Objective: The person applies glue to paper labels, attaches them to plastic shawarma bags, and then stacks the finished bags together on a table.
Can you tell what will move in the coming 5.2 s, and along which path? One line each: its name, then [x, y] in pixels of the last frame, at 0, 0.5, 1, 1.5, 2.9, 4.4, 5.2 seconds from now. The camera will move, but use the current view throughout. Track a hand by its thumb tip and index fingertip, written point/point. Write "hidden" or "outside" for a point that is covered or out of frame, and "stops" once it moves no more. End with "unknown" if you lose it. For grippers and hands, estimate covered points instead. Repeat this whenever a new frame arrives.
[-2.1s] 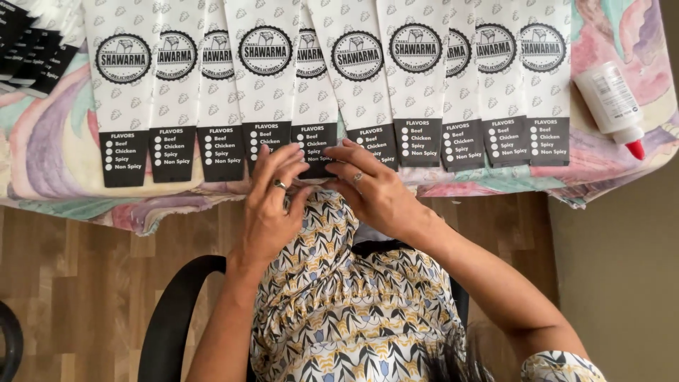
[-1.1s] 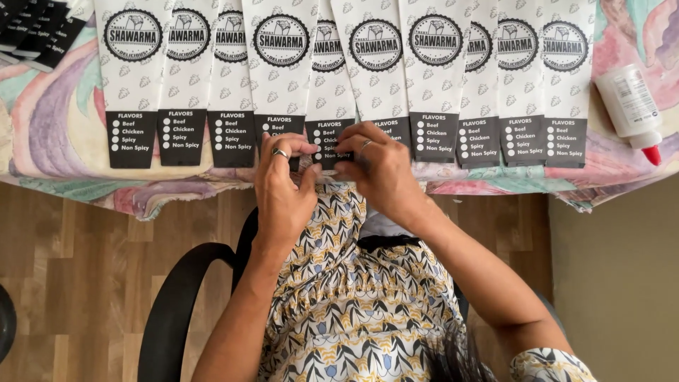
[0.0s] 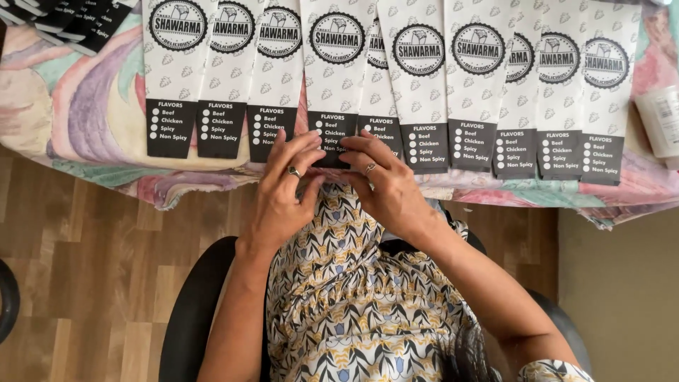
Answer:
single shawarma bag: [276, 72] [276, 72] [276, 72] [276, 72] [280, 78] [284, 79] [296, 80]
left hand: [323, 174]/[324, 156] [321, 171]/[323, 170] [320, 165]/[319, 169] [316, 163]/[302, 153] [265, 168]/[258, 151] [276, 153]/[243, 133] [249, 164]/[227, 134]
right hand: [348, 169]/[340, 159] [349, 170]/[346, 174] [347, 162]/[344, 167] [335, 160]/[336, 144] [293, 166]/[286, 161] [296, 162]/[292, 151] [286, 156]/[272, 147]

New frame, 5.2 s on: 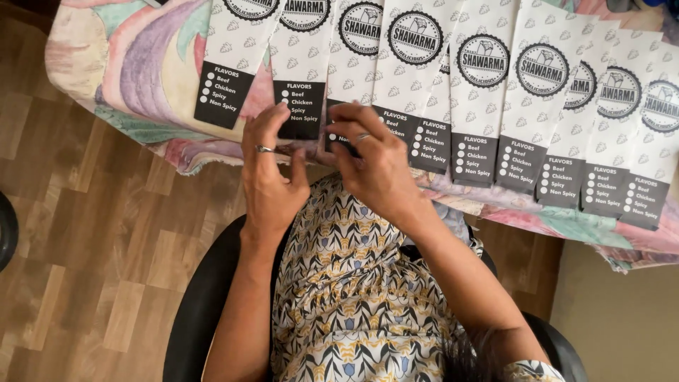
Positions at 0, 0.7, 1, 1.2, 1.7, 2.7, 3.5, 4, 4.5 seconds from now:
batch of printed shawarma bags: [534, 106] [534, 106] [534, 106] [534, 106] [534, 106] [534, 106] [534, 106] [534, 106] [459, 99]
single shawarma bag: [236, 38] [236, 38] [236, 38] [236, 38] [236, 38] [236, 47] [238, 45] [249, 38] [306, 46]
left hand: [295, 146]/[284, 112] [283, 139]/[280, 141] [283, 134]/[273, 140] [286, 134]/[263, 129] [262, 132]/[269, 116] [214, 129]/[208, 114] [220, 121]/[198, 92] [234, 114]/[196, 82] [202, 93]/[203, 74]
right hand: [335, 144]/[325, 133] [304, 144]/[306, 145] [305, 138]/[309, 141] [303, 137]/[306, 128] [307, 143]/[310, 129] [236, 139]/[235, 126] [239, 122]/[240, 108] [267, 124]/[246, 114] [367, 132]/[376, 90]

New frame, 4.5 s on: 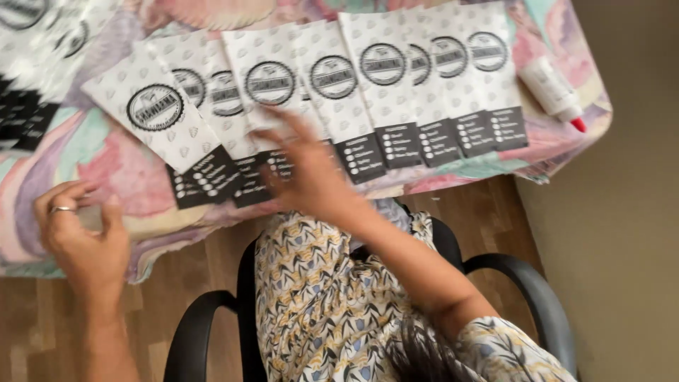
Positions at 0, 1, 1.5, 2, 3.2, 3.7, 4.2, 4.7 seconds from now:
batch of printed shawarma bags: [334, 108] [325, 109] [321, 113] [325, 105] [284, 32] [293, 63] [299, 67] [320, 93]
left hand: [105, 204]/[96, 189] [335, 126]/[266, 69] [325, 116]/[267, 72] [310, 123]/[263, 87] [278, 67]/[290, 71] [269, 60]/[273, 71] [315, 69]/[308, 28] [263, 116]/[240, 47]
right hand: [263, 171]/[249, 137] [355, 122]/[391, 43] [370, 99]/[387, 74] [388, 77]/[404, 80] [326, 29]/outside [381, 76]/outside [366, 89]/[390, 36] [397, 91]/[428, 30]

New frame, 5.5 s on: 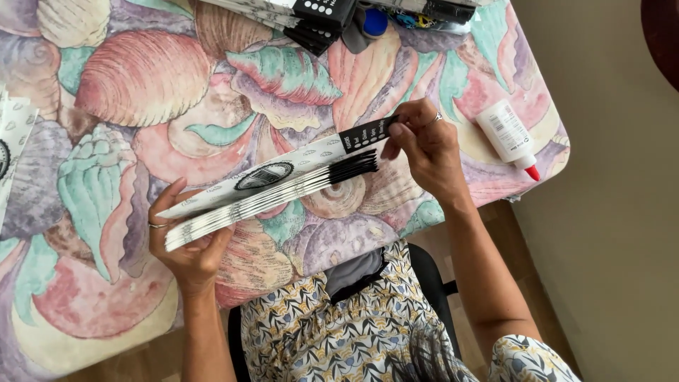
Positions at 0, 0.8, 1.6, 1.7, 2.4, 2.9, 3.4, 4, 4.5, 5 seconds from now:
batch of printed shawarma bags: [276, 186] [273, 190] [273, 194] [272, 195] [273, 194] [270, 192] [268, 188] [268, 193] [303, 332] outside
left hand: [235, 217]/[179, 180] [237, 216]/[182, 178] [237, 218]/[180, 181] [235, 218]/[178, 181] [237, 215]/[184, 179] [235, 212]/[190, 182] [232, 211]/[191, 184] [230, 209]/[199, 190] [301, 381]/[257, 307] outside
right hand: [393, 126]/[395, 125] [376, 144]/[375, 135] [363, 165]/[368, 146] [371, 169]/[368, 144] [384, 146]/[381, 130] [396, 161]/[374, 108] [356, 178]/[357, 133] [366, 172]/[362, 150] [406, 301]/[428, 247] outside

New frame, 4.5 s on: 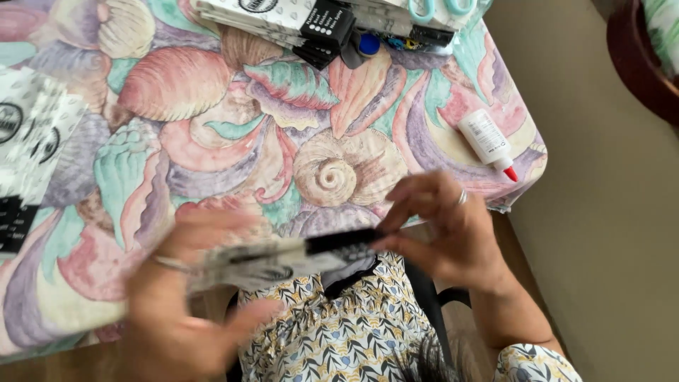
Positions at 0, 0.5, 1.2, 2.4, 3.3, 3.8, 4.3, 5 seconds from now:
batch of printed shawarma bags: [284, 260] [278, 352] outside [260, 323] [280, 172] outside [268, 8] [265, 17]
thick stack of shawarma bags: [281, 19] [281, 19] [281, 19] [281, 19] [281, 19] [281, 19] [281, 19] [274, 31]
left hand: [279, 300]/[249, 233] outside outside [271, 296]/[249, 316] [240, 196]/[233, 179] outside [148, 19]/outside outside
right hand: [376, 249]/[392, 199] outside outside [293, 341]/[240, 242] [348, 163]/[344, 151] [337, 6]/outside [253, 3]/outside [231, 12]/outside

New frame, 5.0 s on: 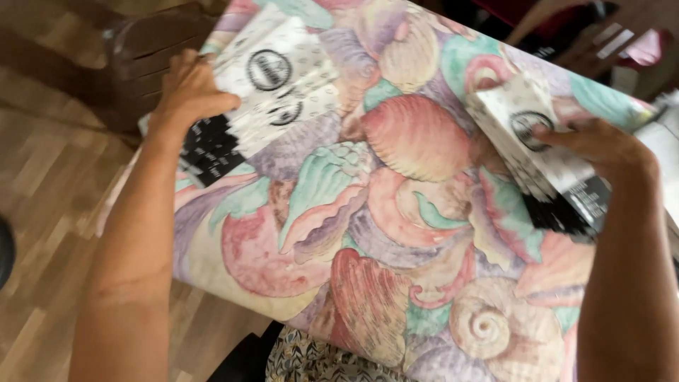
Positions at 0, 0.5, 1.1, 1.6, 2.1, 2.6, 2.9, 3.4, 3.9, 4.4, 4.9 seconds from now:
batch of printed shawarma bags: [546, 149] [523, 154] [550, 199] [554, 250] [571, 253] hidden hidden hidden hidden hidden hidden
fanned pile of shawarma bags: [255, 98] [263, 105] [297, 124] [363, 157] [431, 202] [510, 249] [513, 251] [480, 234] [541, 293] [607, 272] [595, 301]
thick stack of shawarma bags: [536, 157] [513, 156] [537, 201] [539, 251] [555, 255] [542, 275] [537, 260] [525, 227] [562, 236] [611, 248] outside
left hand: [232, 110]/[215, 66] [253, 127]/[218, 104] [286, 142]/[263, 121] [360, 189]/[339, 141] [447, 230]/[424, 184] [526, 276]/[497, 234] [520, 273]/[473, 234] [478, 272]/[471, 267] [566, 338]/[615, 269] [626, 313]/[622, 256] [604, 356]/[646, 240]
right hand: [530, 131]/[562, 118] [509, 159]/[542, 145] [538, 204]/[537, 186] [543, 250]/[550, 238] [563, 251]/[567, 243] [566, 262]/[558, 234] [523, 290]/[540, 240] [497, 323]/[576, 247] [588, 299]/[586, 251] [609, 356]/outside [560, 362]/outside

